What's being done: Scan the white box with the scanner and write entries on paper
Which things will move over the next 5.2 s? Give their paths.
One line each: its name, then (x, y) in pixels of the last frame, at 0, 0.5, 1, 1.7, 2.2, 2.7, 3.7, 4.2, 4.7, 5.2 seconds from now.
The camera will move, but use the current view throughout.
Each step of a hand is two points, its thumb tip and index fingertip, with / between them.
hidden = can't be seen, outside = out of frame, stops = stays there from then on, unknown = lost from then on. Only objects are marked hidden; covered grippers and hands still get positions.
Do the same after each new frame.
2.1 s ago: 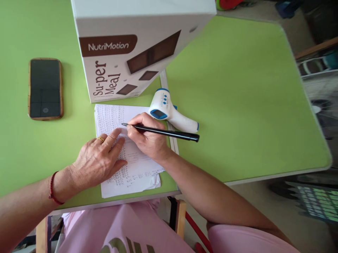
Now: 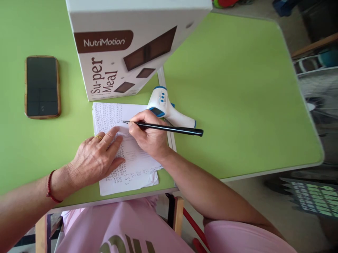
white NutriMotion box: (129, 41) (129, 41) (129, 41) (129, 41) (129, 41) (126, 41) (121, 43) (123, 44) (125, 46) (122, 64)
white and blue handheld scanner: (167, 110) (167, 110) (167, 110) (167, 110) (167, 110) (164, 107) (146, 117) (138, 116) (137, 119) (134, 137)
black pen: (163, 128) (162, 128) (161, 129) (161, 130) (140, 144) (140, 163) stops
left hand: (120, 155)/(118, 140) (119, 155)/(118, 140) (121, 155)/(118, 140) (120, 156)/(118, 141) (97, 116)/(84, 107) unknown
right hand: (132, 123)/(134, 128) (130, 122)/(133, 128) (129, 123)/(133, 129) (129, 123)/(133, 129) (139, 125)/(126, 123) (169, 119)/(176, 89) (134, 131)/(126, 118) (131, 129)/(125, 124) (129, 135)/(124, 127) (120, 166)/(123, 149)

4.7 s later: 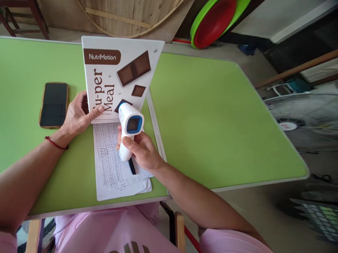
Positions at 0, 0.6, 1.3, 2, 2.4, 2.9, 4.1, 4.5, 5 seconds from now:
white NutriMotion box: (119, 79) (118, 88) (116, 89) (108, 71) (118, 76) (116, 72) (122, 72) stops
white and blue handheld scanner: (129, 129) (127, 142) (126, 144) (160, 130) (149, 135) (127, 143) (153, 122) (151, 122) (150, 121)
handwritten paper sheets: (121, 160) (121, 160) (121, 160) (121, 160) (121, 160) (121, 160) (121, 160) (122, 151) (124, 159)
left hand: (106, 110)/(95, 98) (100, 124)/(95, 106) (98, 127)/(95, 102) (97, 116)/(89, 91) (101, 116)/(91, 88) (101, 114)/(91, 85) (87, 168)/(108, 160) (92, 175)/(111, 172) (93, 185)/(109, 176)
right hand: (122, 140)/(119, 135) (114, 164)/(118, 152) (116, 167)/(119, 155) (153, 140)/(159, 129) (145, 143)/(150, 129) (130, 154)/(129, 140) (150, 133)/(157, 127) stops

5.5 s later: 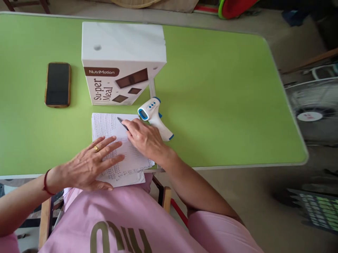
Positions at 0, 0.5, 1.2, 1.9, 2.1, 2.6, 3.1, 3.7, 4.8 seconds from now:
black pen: (126, 126) (133, 126) (150, 128) (143, 137) (143, 137) (143, 138) (144, 137) (144, 138) (151, 137)
handwritten paper sheets: (121, 150) (120, 144) (118, 139) stops
left hand: (112, 187)/(123, 159) (117, 175)/(130, 158) (121, 176)/(126, 158) (124, 173)/(128, 152) stops
right hand: (130, 129)/(123, 125) (134, 133)/(128, 113) (122, 130)/(121, 128) (118, 130)/(119, 132) (118, 130)/(119, 132) (118, 131)/(119, 133) (119, 130)/(120, 133) (119, 130)/(122, 132) (123, 128)/(125, 132)

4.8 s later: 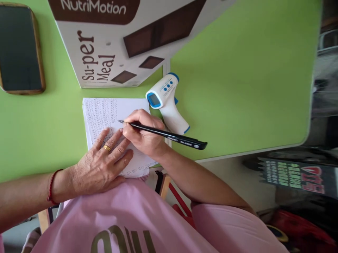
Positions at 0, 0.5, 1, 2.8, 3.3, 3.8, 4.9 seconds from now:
white NutriMotion box: (132, 35) (132, 35) (132, 35) hidden outside (121, 39) hidden
white and blue handheld scanner: (166, 101) (166, 101) (166, 101) (163, 93) (149, 126) (139, 134) (134, 136)
black pen: (163, 134) (173, 132) (171, 132) (134, 133) stops
right hand: (124, 123)/(128, 128) (127, 124)/(131, 129) (125, 123)/(128, 128) (148, 111)/(168, 106) (137, 147)/(135, 135) (124, 155)/(129, 143) (118, 154)/(124, 142)

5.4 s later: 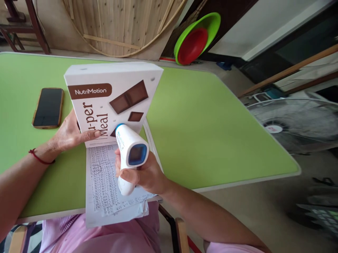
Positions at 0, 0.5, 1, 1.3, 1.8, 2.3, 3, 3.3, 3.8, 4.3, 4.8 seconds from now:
white NutriMotion box: (112, 102) (110, 92) (103, 92) (105, 91) (109, 91) stops
white and blue handheld scanner: (130, 153) (144, 140) (143, 133) (142, 134) stops
black pen: (129, 162) (129, 162) (129, 162) (129, 162) (135, 153) (159, 159) (144, 152) stops
handwritten paper sheets: (116, 183) (116, 183) (116, 183) (116, 183) (119, 178) (119, 174) stops
left hand: (101, 135)/(98, 116) (98, 131)/(89, 105) (96, 123)/(88, 102) (94, 123)/(89, 110) (102, 203)/(114, 175) (98, 206)/(117, 172) (97, 202)/(115, 172) (97, 203)/(114, 172) (97, 202)/(114, 172) (98, 201)/(114, 172) (98, 199)/(115, 172)
right hand: (117, 176)/(124, 166) (132, 161)/(135, 155) (141, 144)/(146, 138) (140, 146)/(146, 134) (130, 145)/(118, 140) (130, 147)/(119, 141) (114, 150)/(119, 153) (114, 151)/(119, 154) (113, 151)/(119, 155) stops

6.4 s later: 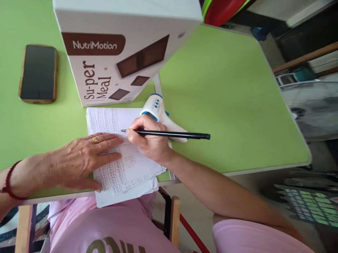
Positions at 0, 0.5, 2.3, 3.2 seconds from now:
white NutriMotion box: (120, 44) (120, 44) (109, 95) (116, 89)
white and blue handheld scanner: (160, 115) (160, 115) (151, 159) (133, 155)
left hand: (101, 183)/(119, 156) (101, 182)/(120, 156) (90, 124)/(77, 98) (98, 128)/(90, 100)
right hand: (127, 129)/(135, 135) (124, 129)/(131, 135) (138, 188)/(136, 168) (121, 187)/(126, 174)

